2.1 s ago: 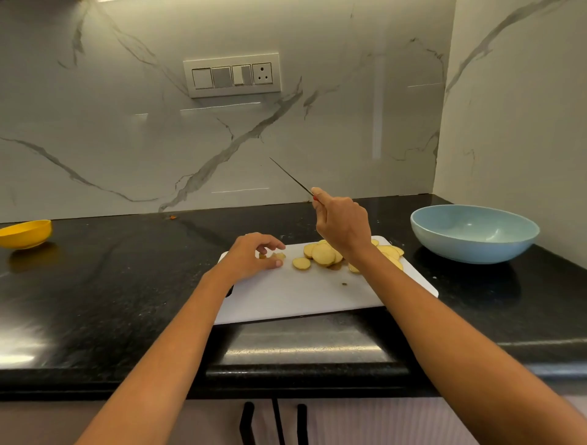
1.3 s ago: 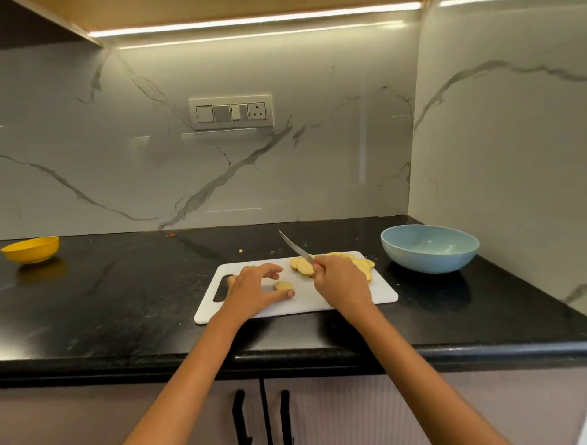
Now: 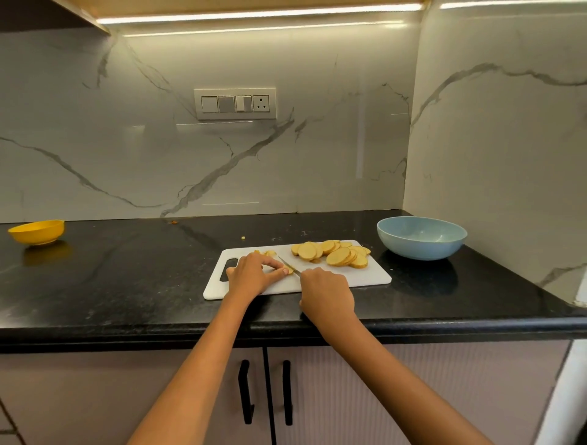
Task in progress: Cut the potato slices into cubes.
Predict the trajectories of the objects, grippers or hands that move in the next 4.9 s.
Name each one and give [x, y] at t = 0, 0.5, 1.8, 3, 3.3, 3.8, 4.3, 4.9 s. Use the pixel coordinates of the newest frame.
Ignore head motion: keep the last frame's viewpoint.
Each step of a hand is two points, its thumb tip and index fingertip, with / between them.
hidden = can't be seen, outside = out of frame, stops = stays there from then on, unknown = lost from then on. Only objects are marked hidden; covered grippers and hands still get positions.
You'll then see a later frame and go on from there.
small kitchen knife: [293, 269] [293, 268] [305, 242] [296, 266] [303, 268] [294, 266] [293, 270] [294, 272]
left hand: [288, 266]/[284, 267] [282, 264]/[282, 266] [274, 272]/[290, 253] [286, 267]/[283, 261] [280, 268]/[280, 259] [283, 269]/[280, 261] [285, 270]/[284, 266] [287, 269]/[285, 270]
right hand: [302, 283]/[303, 276] [300, 283]/[303, 279] [316, 256]/[316, 258] [303, 279]/[306, 272] [309, 280]/[312, 274] [302, 278]/[304, 273] [298, 283]/[302, 275] [304, 285]/[303, 277]

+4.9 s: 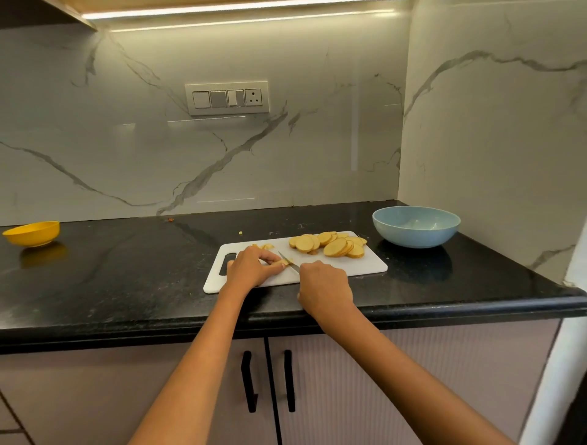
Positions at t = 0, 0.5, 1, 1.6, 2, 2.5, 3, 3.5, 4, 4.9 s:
small kitchen knife: [293, 264] [292, 261] [283, 260] [290, 261] [285, 265] [282, 263] [280, 266] [288, 255] [289, 260] [285, 201]
left hand: [286, 262]/[283, 263] [280, 261]/[275, 255] [280, 263]/[279, 261] [265, 255]/[268, 250] [276, 263]/[273, 260] [276, 263]/[273, 262] [272, 264]/[268, 259] [248, 254]/[264, 237] [263, 260]/[269, 246] [295, 250]/[290, 248]
right hand: [302, 276]/[301, 268] [302, 277]/[304, 271] [292, 271]/[290, 262] [301, 278]/[303, 272] [294, 279]/[296, 270] [297, 278]/[294, 269] [287, 278]/[291, 269] [302, 258]/[294, 243] [309, 264]/[297, 244] [298, 208]/[296, 197]

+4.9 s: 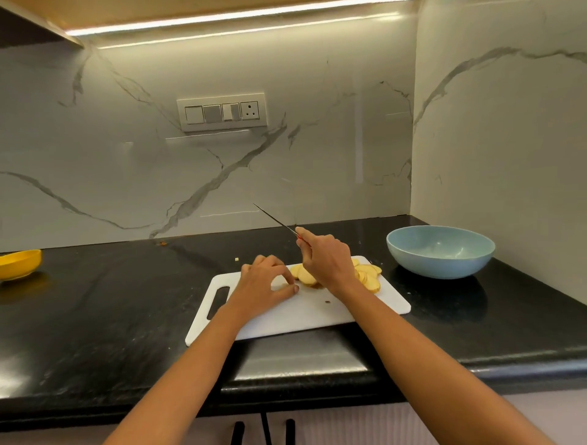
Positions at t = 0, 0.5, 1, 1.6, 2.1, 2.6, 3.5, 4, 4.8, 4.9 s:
small kitchen knife: [284, 226] [291, 216] [293, 217] [296, 219] [295, 216] [296, 220] [283, 300] [277, 302] [301, 217] [300, 214]
left hand: [297, 283]/[292, 280] [269, 274]/[275, 272] [268, 280]/[269, 273] [270, 277]/[273, 278] [262, 275]/[267, 274] [267, 287]/[267, 285] [264, 292]/[260, 297] [264, 291]/[261, 296] [289, 285]/[287, 274] [284, 277]/[280, 261]
right hand: [300, 234]/[297, 221] [308, 229]/[306, 219] [309, 228]/[307, 218] [312, 230]/[310, 223] [310, 226]/[308, 220] [310, 229]/[308, 224] [295, 310]/[297, 307] [289, 311]/[289, 300] [312, 230]/[313, 217] [311, 228]/[313, 213]

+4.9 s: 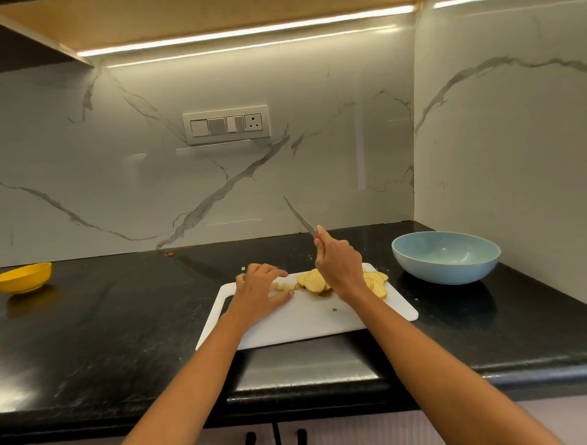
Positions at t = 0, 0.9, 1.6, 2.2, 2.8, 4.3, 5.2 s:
small kitchen knife: [305, 223] [325, 206] [334, 202] [329, 208] [320, 220] [306, 309] [309, 314]
large potato slice: [315, 283] [315, 283] [315, 283] [312, 275] [293, 290] [296, 310] [299, 310]
left hand: [291, 286]/[287, 270] [265, 269]/[268, 266] [299, 272]/[288, 255] [328, 292]/[316, 261] [310, 304]/[293, 272] [301, 308]/[290, 303] [304, 311]/[296, 306]
right hand: [317, 237]/[318, 222] [333, 219]/[335, 208] [345, 218]/[345, 211] [339, 221]/[339, 212] [334, 235]/[331, 236] [320, 318]/[321, 319] [326, 332]/[324, 325]

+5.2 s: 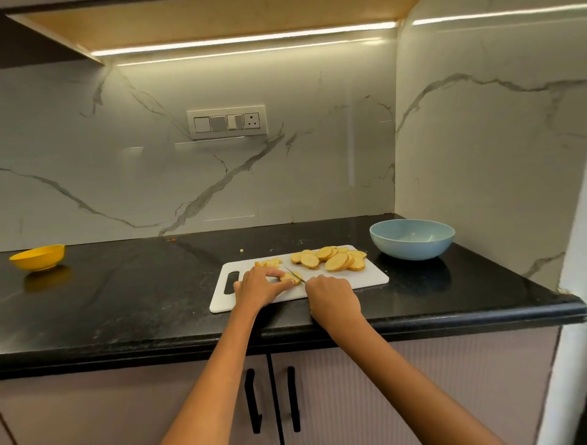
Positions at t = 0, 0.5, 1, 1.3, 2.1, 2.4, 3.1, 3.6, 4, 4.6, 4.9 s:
small kitchen knife: [298, 277] [302, 277] [298, 278] [300, 281] [299, 280] [296, 278] [298, 274] [295, 280] [294, 282] [304, 257] [303, 243]
left hand: [294, 278]/[288, 275] [293, 277]/[286, 273] [293, 277]/[286, 274] [294, 277]/[288, 275] [285, 276]/[284, 277] [286, 276]/[284, 276] [277, 272]/[278, 271] [283, 277]/[283, 276] [283, 277]/[282, 277] [284, 276]/[283, 274] [280, 280]/[304, 268]
right hand: [311, 290]/[310, 287] [312, 289]/[316, 289] [311, 286]/[312, 284] [311, 290]/[310, 284] [309, 285]/[313, 290] [307, 285]/[310, 287] [308, 281]/[313, 292] [304, 286]/[309, 289] [303, 288]/[304, 284] [317, 267]/[318, 273] [316, 253]/[314, 254]

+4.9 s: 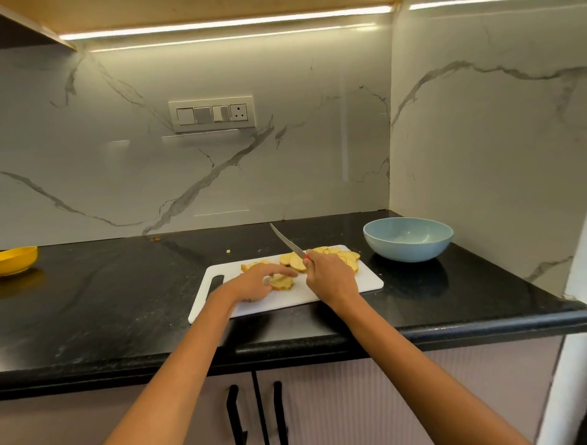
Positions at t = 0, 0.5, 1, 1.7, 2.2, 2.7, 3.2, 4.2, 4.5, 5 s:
small kitchen knife: [293, 246] [292, 254] [296, 281] [291, 281] [289, 283] [288, 285] [281, 281] [286, 286] [282, 286] [286, 282]
large potato slice: [281, 282] [277, 282] [276, 282] [274, 284] [274, 283] [275, 284] [274, 283] [275, 283] [276, 283] [268, 285]
left hand: [267, 285]/[294, 272] [286, 279]/[276, 265] [274, 286]/[264, 268] [263, 288]/[260, 270] [262, 288]/[260, 270] [276, 282]/[271, 274] [277, 282]/[272, 274] [273, 280]/[267, 279] [275, 283]/[271, 288] [256, 271]/[252, 290]
right hand: [306, 257]/[305, 258] [306, 264]/[307, 265] [307, 292]/[308, 288] [304, 291]/[306, 293] [302, 292]/[303, 290] [298, 295]/[301, 290] [293, 292]/[291, 286] [297, 296]/[300, 293] [294, 294]/[294, 290] [298, 294]/[300, 296]

